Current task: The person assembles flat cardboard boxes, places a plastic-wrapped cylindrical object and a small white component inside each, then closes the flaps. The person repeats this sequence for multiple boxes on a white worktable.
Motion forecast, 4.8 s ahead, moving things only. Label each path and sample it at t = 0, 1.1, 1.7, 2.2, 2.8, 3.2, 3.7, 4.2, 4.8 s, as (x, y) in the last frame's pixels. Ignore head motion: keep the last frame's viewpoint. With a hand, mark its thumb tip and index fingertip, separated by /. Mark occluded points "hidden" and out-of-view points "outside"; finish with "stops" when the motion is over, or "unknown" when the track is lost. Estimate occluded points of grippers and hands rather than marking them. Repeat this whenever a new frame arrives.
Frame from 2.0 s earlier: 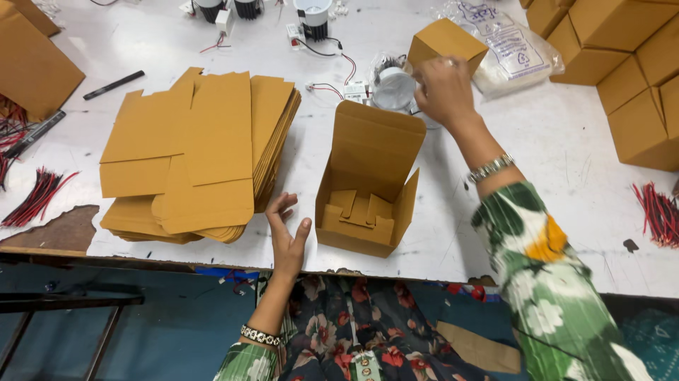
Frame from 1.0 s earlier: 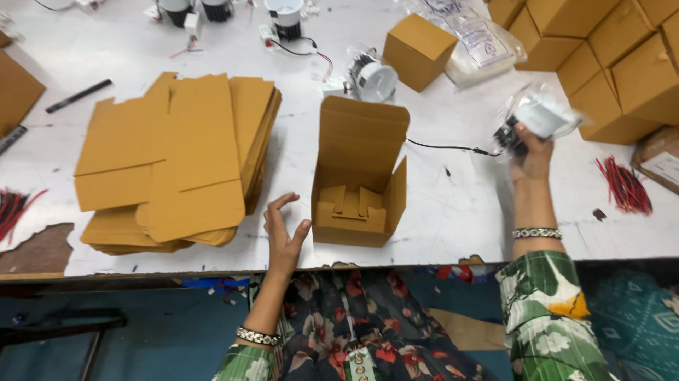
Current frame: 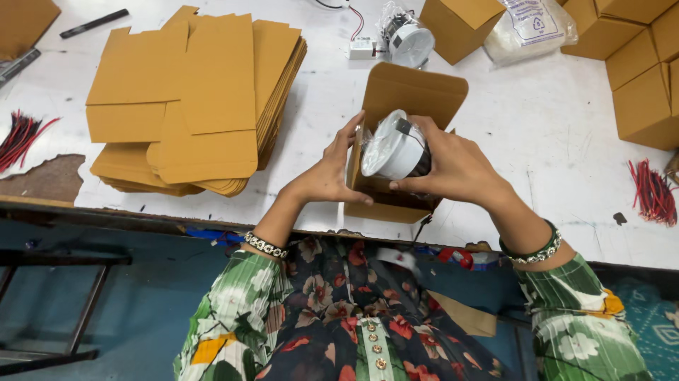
brown cardboard box: (401, 159) (405, 163) (405, 151) (410, 155) (412, 157) (404, 159) (405, 153) (390, 154) (361, 167)
plastic-wrapped cylindrical light: (396, 148) (394, 181) (400, 172) (411, 187) (397, 193) (396, 196) (378, 184) (374, 181) (359, 183)
small white wired driver: (395, 257) (405, 248) (405, 248) (405, 248) (405, 248) (405, 248) (403, 252) (464, 261) (373, 153)
left hand: (369, 206)/(354, 113) (383, 215)/(355, 128) (416, 205)/(425, 171) (388, 200)/(420, 156) (383, 200)/(406, 172) (388, 202)/(409, 176) (417, 229)/(418, 204) (406, 217)/(406, 205) (399, 200)/(395, 189)
right hand: (396, 189)/(410, 118) (425, 194)/(426, 176) (446, 175)/(448, 153) (409, 218)/(427, 164) (412, 223)/(433, 160) (415, 245)/(447, 208) (392, 267)/(401, 249) (446, 278)/(451, 255) (392, 156)/(381, 144)

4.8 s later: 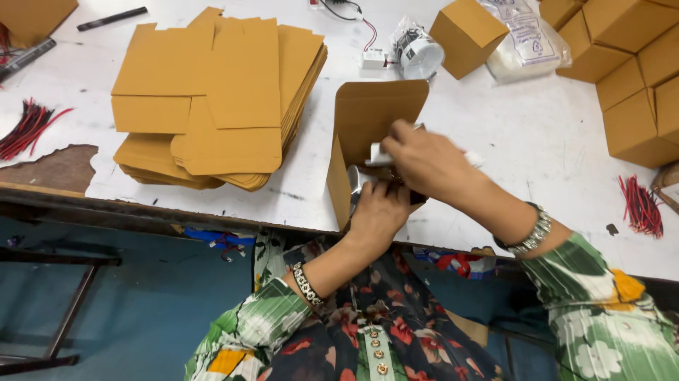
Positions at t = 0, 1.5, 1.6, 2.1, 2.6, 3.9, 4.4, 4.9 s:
brown cardboard box: (373, 164) (373, 153) (374, 154) (372, 164) (373, 178) (373, 171) (372, 170) (371, 175)
plastic-wrapped cylindrical light: (363, 185) (352, 181) (351, 182) (348, 185) (354, 191) (368, 183) (364, 179) (378, 186)
small white wired driver: (381, 155) (368, 169) (368, 169) (368, 169) (368, 169) hidden hidden hidden
left hand: (403, 202)/(399, 191) (413, 210)/(404, 198) (414, 213)/(405, 196) (399, 225)/(401, 211) (319, 162)/(316, 142) (353, 174)/(360, 165) (343, 179)/(355, 167) (332, 129)/(325, 104)
right hand: (400, 158)/(389, 146) (454, 170)/(454, 162) (449, 157)/(444, 147) (390, 171)/(389, 144) (387, 173)/(388, 137) (396, 172)/(396, 149) stops

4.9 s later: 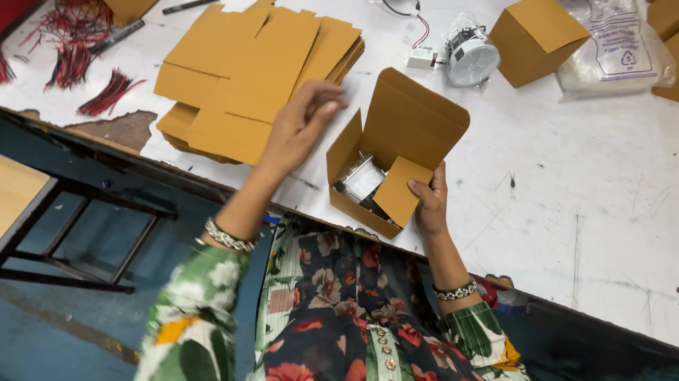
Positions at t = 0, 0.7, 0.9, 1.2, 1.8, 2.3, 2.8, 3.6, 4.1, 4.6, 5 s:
brown cardboard box: (387, 178) (386, 191) (383, 188) (378, 191) (379, 188) (376, 184) (378, 190) (390, 186) (529, 196) (577, 184) (672, 146)
left hand: (347, 125)/(347, 100) (367, 165)/(367, 155) (348, 171)/(362, 165) (348, 219)/(359, 175) (360, 212)/(362, 180) (352, 219)/(362, 202) (358, 225)/(361, 215) (330, 176)/(340, 164) (376, 208)/(375, 206) (375, 208)/(374, 205) (375, 203)/(374, 201)
right hand: (413, 183)/(420, 154) (409, 160)/(410, 158) (420, 170)/(404, 163) (391, 231)/(392, 165) (392, 219)/(385, 181) (386, 221)/(381, 198) (378, 229)/(380, 205) (397, 230)/(412, 184) (498, 222)/(555, 201) (548, 202)/(609, 192) (634, 156)/outside

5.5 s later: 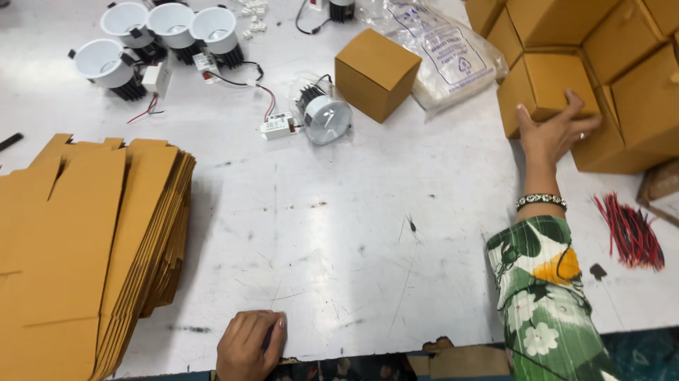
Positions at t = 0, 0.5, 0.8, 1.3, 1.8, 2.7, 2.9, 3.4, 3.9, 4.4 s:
brown cardboard box: (547, 93) (528, 105) stops
brown cardboard box: (377, 74) (374, 76) (386, 94) (591, 53) (547, 84) stops
brown cardboard box blank: (42, 265) (42, 265) (42, 265) (42, 265) (42, 265) (42, 265) (54, 254) (232, 261) (366, 298) (358, 316)
left hand: (281, 318)/(277, 316) (279, 322)/(276, 321) (279, 324)/(276, 322) (281, 316)/(278, 314) (278, 314)/(275, 313) (79, 335)/outside (115, 284)/(31, 265) (264, 377)/(218, 358) outside/(213, 366) (282, 344)/(262, 313)
right hand: (520, 113)/(574, 90) (381, 114)/(409, 63) (383, 123)/(417, 83) (552, 83)/(633, 69) (533, 102)/(609, 103) (303, 366)/(298, 347) (292, 377)/(292, 368) (335, 348)/(323, 301) (397, 289)/(417, 261) (317, 307)/(310, 268)

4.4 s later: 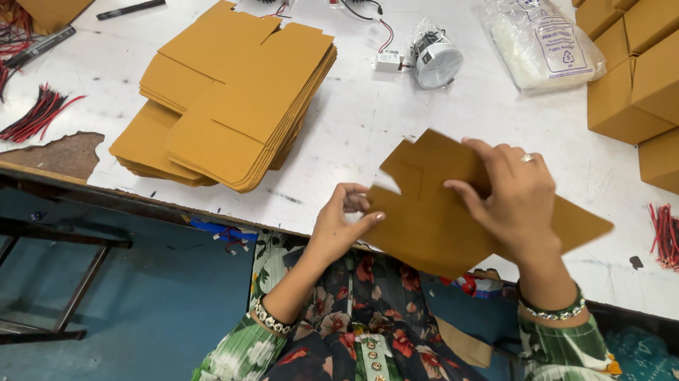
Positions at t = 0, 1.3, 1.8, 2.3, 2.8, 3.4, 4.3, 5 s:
brown cardboard box blank: (467, 206) (409, 169) (396, 192) (401, 202) (400, 199) (403, 196) (389, 172) (395, 174)
left hand: (383, 219)/(365, 195) (434, 234)/(439, 226) (419, 204)/(426, 181) (383, 187)/(372, 141) (390, 169)/(378, 146) (389, 202)/(390, 180) (375, 207)/(385, 181) (368, 218)/(374, 194)
right hand: (447, 182)/(468, 138) (460, 195)/(465, 140) (434, 202)/(454, 155) (442, 225)/(452, 156) (421, 204)/(439, 165) (431, 206)/(436, 169) (403, 207)/(411, 178) (468, 184)/(443, 167)

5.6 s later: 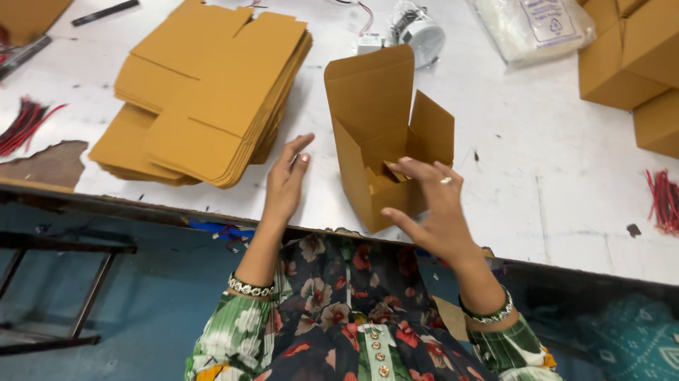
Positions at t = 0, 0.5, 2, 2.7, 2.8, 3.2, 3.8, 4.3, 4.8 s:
brown cardboard box blank: (388, 153) (352, 129) (359, 132) (352, 142) (355, 146) (359, 143) (359, 145) (359, 145) (355, 139)
plastic-wrapped cylindrical light: (420, 37) (420, 37) (422, 77) (368, 166) (363, 173) (366, 167) (356, 170) (354, 170) (351, 172)
small white wired driver: (370, 43) (370, 43) hidden (444, 225) stops
left hand: (318, 161)/(318, 135) (361, 198)/(299, 143) (359, 198)/(306, 144) (360, 209)/(308, 152) stops
right hand: (391, 209)/(402, 170) (402, 162)/(393, 141) (409, 99)/(435, 75) (371, 170)/(400, 142) (350, 166)/(383, 146) (355, 160)/(390, 141) (394, 167)/(366, 136) (382, 180)/(361, 143) (372, 173)/(354, 144)

